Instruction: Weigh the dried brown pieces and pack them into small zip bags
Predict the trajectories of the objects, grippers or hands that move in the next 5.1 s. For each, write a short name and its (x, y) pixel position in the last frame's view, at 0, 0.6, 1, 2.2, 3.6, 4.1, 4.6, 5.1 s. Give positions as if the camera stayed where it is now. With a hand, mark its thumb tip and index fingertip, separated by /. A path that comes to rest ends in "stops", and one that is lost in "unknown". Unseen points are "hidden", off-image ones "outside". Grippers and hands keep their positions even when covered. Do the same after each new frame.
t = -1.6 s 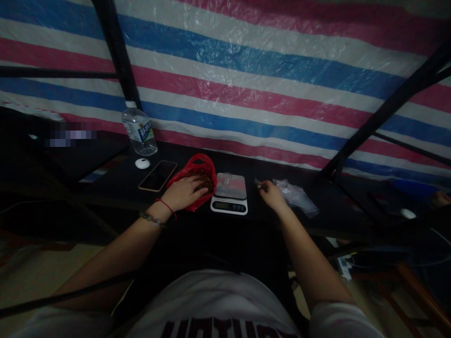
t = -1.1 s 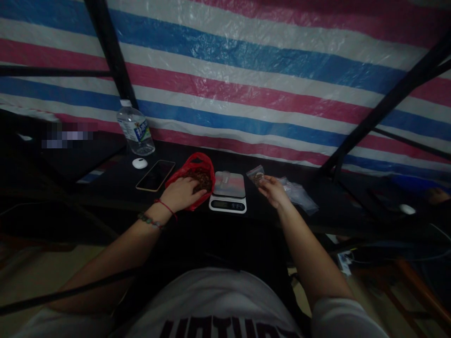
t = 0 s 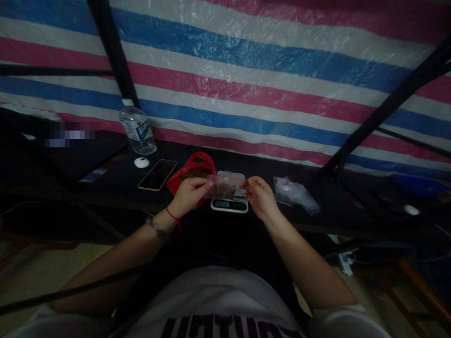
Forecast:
small clear zip bag: (227, 191) (215, 196) (220, 202) (227, 204) (219, 194) (210, 183) (203, 168) (201, 162)
left hand: (215, 184)/(216, 187) (217, 191)/(209, 200) (224, 200)/(222, 201) (229, 208)/(225, 216) (208, 187)/(211, 181) (197, 175)/(200, 172) (192, 178)/(192, 167) (187, 172)/(188, 163)
right hand: (249, 180)/(249, 183) (240, 185)/(242, 181) (224, 208)/(223, 207) (229, 210)/(231, 216) (232, 193)/(233, 193) (225, 179)/(226, 180) (215, 158)/(213, 159) (210, 155)/(208, 157)

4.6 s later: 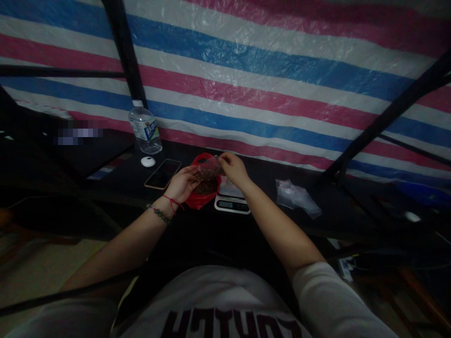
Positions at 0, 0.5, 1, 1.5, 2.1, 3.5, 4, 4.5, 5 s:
small clear zip bag: (209, 169) (207, 163) (209, 166) (215, 166) (259, 173) (264, 213) (284, 202) hidden hidden
left hand: (198, 178)/(198, 168) (193, 172)/(194, 164) (193, 168)/(194, 161) (206, 185)/(209, 181) (212, 190)/(216, 184) (255, 210)/(259, 187) (284, 194)/(283, 195) (280, 192)/(280, 192) (286, 188)/(286, 187)
right hand: (220, 159)/(218, 160) (216, 157)/(213, 158) (217, 159)/(215, 160) (224, 160)/(222, 161) (271, 174)/(273, 172) (260, 206)/(256, 206) (300, 197)/(308, 199) (308, 200)/(307, 198) (314, 199)/(313, 195)

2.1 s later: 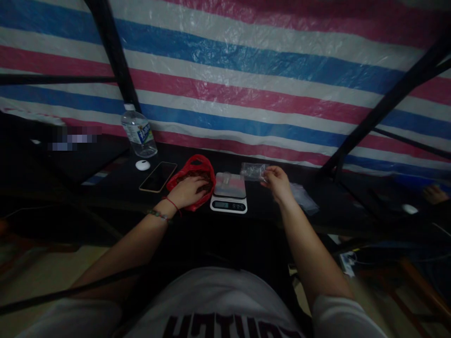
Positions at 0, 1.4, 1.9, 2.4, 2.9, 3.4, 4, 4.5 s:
small clear zip bag: (254, 172) (259, 212) (281, 201) hidden hidden hidden hidden hidden
bunch of empty clear zip bags: (303, 198) (303, 198) (296, 193) (297, 194) (300, 194) (304, 184) (289, 192) (287, 195)
left hand: (207, 191)/(211, 184) (250, 210)/(254, 186) (281, 192)/(280, 194) (277, 190)/(277, 190) (282, 186)/(283, 185) (302, 169)/(304, 169) (283, 187)/(284, 189) (285, 192)/(285, 191)
right hand: (265, 173)/(268, 170) (254, 205)/(251, 206) (297, 194)/(306, 196) (305, 197)/(304, 195) (311, 195)/(310, 192) (309, 198)/(306, 194) (292, 196)/(295, 189) (284, 192)/(289, 191)

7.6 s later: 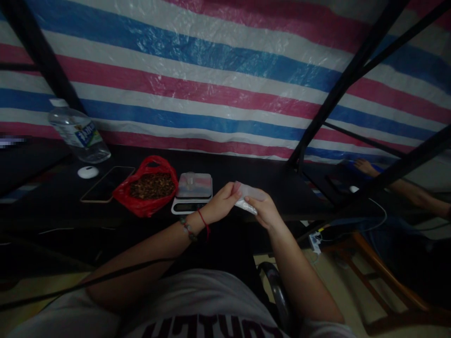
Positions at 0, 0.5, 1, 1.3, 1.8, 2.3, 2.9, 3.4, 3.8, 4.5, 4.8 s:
bunch of empty clear zip bags: (247, 197) (216, 204) (192, 213) (190, 216) (192, 215) (193, 213) (245, 186) (248, 185) stops
red plastic bag of dried brown pieces: (149, 187) (149, 187) (149, 187) (149, 187) (149, 187) (149, 187) (148, 187) (143, 182) (144, 179) stops
left hand: (240, 192)/(240, 193) (210, 196)/(212, 199) (189, 201)/(192, 204) (187, 205)/(186, 210) (187, 202)/(189, 206) (187, 199)/(190, 200) (169, 200)/(168, 183) (164, 195)/(162, 178) (158, 192)/(156, 193) (156, 197)/(158, 199) (161, 190)/(162, 190)
right hand: (246, 199)/(246, 190) (216, 195)/(218, 192) (186, 197)/(196, 205) (188, 198)/(197, 208) (192, 196)/(206, 206) (194, 194)/(201, 203) (249, 183)/(250, 188) (251, 178)/(257, 175) (229, 179)/(228, 180) (223, 184)/(221, 184) (225, 190)/(224, 193)

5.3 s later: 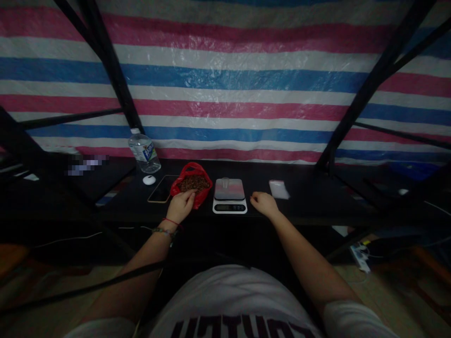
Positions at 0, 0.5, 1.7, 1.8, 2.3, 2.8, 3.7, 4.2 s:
small clear cup: (225, 184) (225, 184) (226, 184) (225, 183) (199, 180) stops
left hand: (195, 195)/(197, 191) (204, 181)/(201, 176) (207, 172)/(203, 176) (207, 172)/(204, 177) (194, 160)/(197, 168) (182, 162)/(186, 166) stops
right hand: (251, 198)/(254, 202) (251, 197)/(254, 202) (225, 186)/(224, 176) (223, 187)/(220, 178) (199, 185)/(200, 178) (191, 184)/(193, 179) (192, 183)/(195, 183) (195, 187)/(196, 182)

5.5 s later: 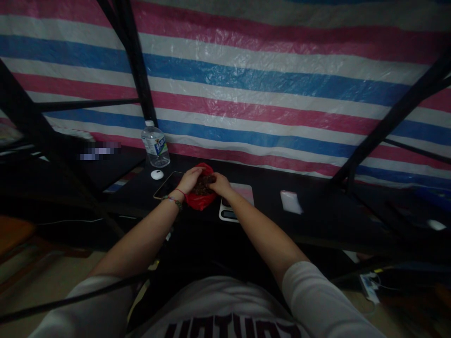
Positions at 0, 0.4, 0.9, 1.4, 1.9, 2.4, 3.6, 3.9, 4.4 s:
small clear cup: (210, 179) (209, 180) (212, 179) (247, 188) stops
left hand: (203, 171)/(205, 170) (203, 176)/(206, 171) (203, 181)/(206, 169) (200, 187)/(203, 184) (209, 190)/(208, 182) (205, 189)/(207, 186) (203, 185)/(206, 183) (204, 184)/(207, 181) (206, 183)/(209, 181)
right hand: (208, 186)/(208, 177) (206, 184)/(205, 175) (209, 185)/(209, 177) (242, 191)/(245, 186) (270, 201)/(268, 199) (267, 204)/(265, 202) stops

